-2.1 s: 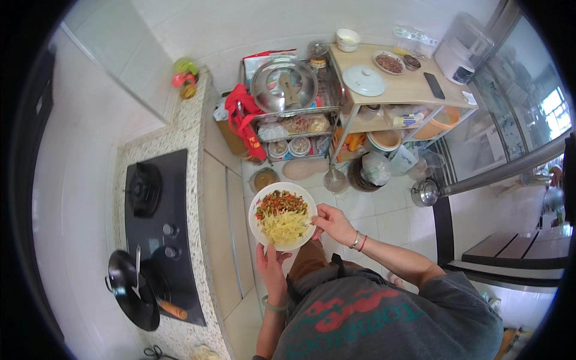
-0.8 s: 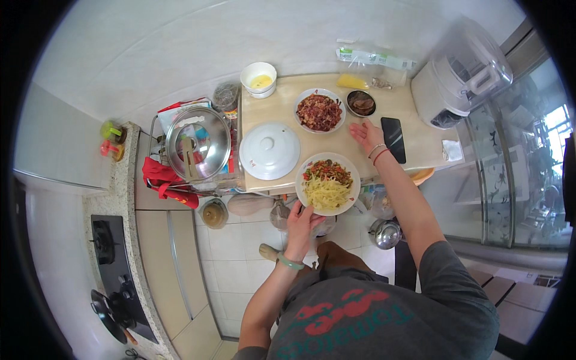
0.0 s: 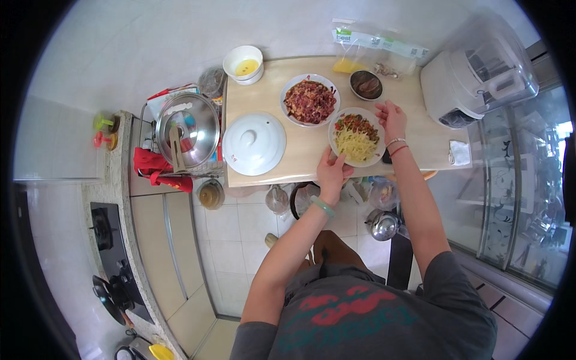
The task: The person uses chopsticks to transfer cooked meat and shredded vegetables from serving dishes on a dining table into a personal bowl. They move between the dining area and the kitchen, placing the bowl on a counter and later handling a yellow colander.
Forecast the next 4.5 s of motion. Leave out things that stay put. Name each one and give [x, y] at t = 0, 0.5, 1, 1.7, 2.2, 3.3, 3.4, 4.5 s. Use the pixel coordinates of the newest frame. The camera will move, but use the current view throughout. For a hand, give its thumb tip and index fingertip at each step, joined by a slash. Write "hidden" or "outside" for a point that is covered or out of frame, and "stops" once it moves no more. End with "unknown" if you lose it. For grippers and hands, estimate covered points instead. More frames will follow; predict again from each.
white plate of shredded vegetables: [356, 137] [327, 148] stops
left hand: [343, 155]/[334, 146] [263, 208]/[278, 197] [181, 266]/[185, 261] [138, 292]/[139, 289] [122, 290]/[124, 279] [162, 292]/[167, 287] [161, 294]/[166, 292] [138, 320]/[138, 315]
right hand: [388, 101]/[383, 102] [308, 175]/[287, 178] [191, 242]/[188, 244] [144, 270]/[146, 275] [123, 264]/[125, 271] [192, 278]/[182, 276] [188, 279]/[180, 278] [131, 314]/[136, 318]

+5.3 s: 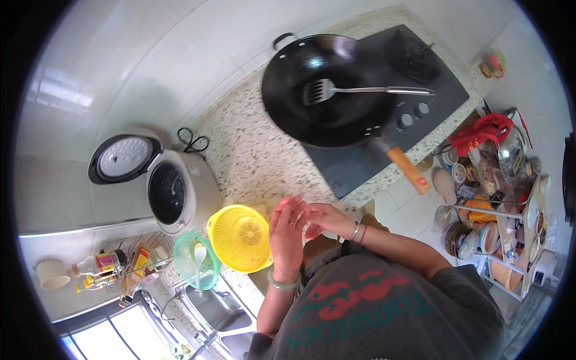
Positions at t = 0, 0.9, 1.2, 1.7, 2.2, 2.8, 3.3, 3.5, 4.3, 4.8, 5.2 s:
yellow plastic colander: [241, 238] [246, 194] [244, 186] [250, 185] [247, 185] [256, 181] [250, 177] [246, 180] [240, 181] stops
left hand: [286, 210]/[287, 198] [224, 218]/[209, 205] [231, 219]/[228, 205] [233, 223]/[229, 204] [232, 221]/[226, 204] [237, 221]/[230, 197] [231, 217]/[226, 197] [228, 218]/[223, 200] [225, 219]/[218, 201] stops
right hand: [304, 214]/[299, 218] [292, 202]/[290, 190] [288, 192]/[291, 176] [247, 217]/[235, 205] [257, 212]/[248, 199] [251, 205]/[234, 190] [261, 203]/[250, 185] [257, 181]/[253, 159] [252, 171]/[246, 150] [256, 172]/[244, 148] [252, 175]/[248, 163]

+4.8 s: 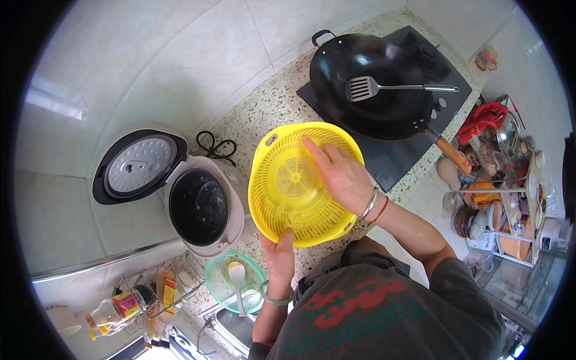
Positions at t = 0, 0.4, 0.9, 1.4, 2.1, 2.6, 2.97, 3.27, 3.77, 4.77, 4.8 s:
yellow plastic colander: [305, 184] [303, 183] [302, 183] [301, 183] [300, 181] [297, 178] [288, 174] [293, 173] [298, 174] stops
left hand: [287, 229]/[272, 210] [285, 227]/[269, 208] [283, 225]/[268, 206] [283, 226]/[265, 206] [282, 225]/[264, 205] [283, 229]/[258, 203] [276, 223]/[255, 203] [281, 222]/[261, 204] [284, 224]/[267, 208] [285, 228]/[273, 211] [284, 228]/[272, 211]
right hand: [325, 170]/[313, 145] [323, 174]/[318, 161] [324, 173]/[308, 148] [323, 175]/[306, 150] [326, 174]/[322, 160] [325, 184]/[316, 171] [317, 200]/[306, 184] [320, 206]/[306, 190] [320, 205]/[309, 188] [318, 225]/[302, 209] [319, 225]/[303, 209]

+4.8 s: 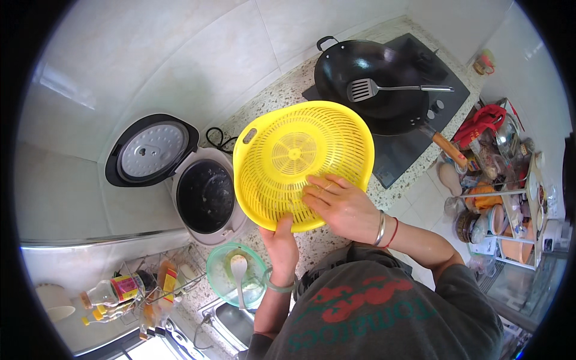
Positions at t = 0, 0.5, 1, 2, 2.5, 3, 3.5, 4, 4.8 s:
yellow plastic colander: [303, 166] [315, 167] [309, 167] [322, 171] stops
left hand: [287, 214]/[276, 197] [294, 214]/[281, 196] [291, 215]/[276, 197] [296, 217]/[283, 198] [297, 216]/[286, 197] [296, 224]/[270, 191] [296, 214]/[284, 195] stops
right hand: [321, 210]/[306, 194] [319, 206]/[306, 188] [324, 210]/[310, 193] [333, 193]/[328, 184] [319, 198]/[322, 194] [341, 192]/[339, 187] [325, 195]/[327, 191] [329, 203]/[329, 199] [340, 189]/[343, 183]

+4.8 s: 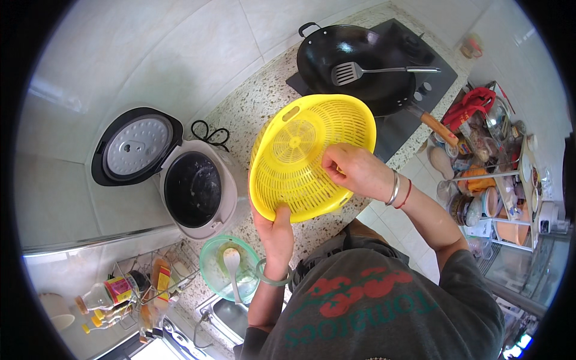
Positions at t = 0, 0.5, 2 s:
left hand: [281, 203]/[267, 183] [289, 213]/[261, 172] [289, 211]/[266, 173]
right hand: [328, 172]/[331, 166] [327, 180]/[324, 176] [336, 198]/[336, 195]

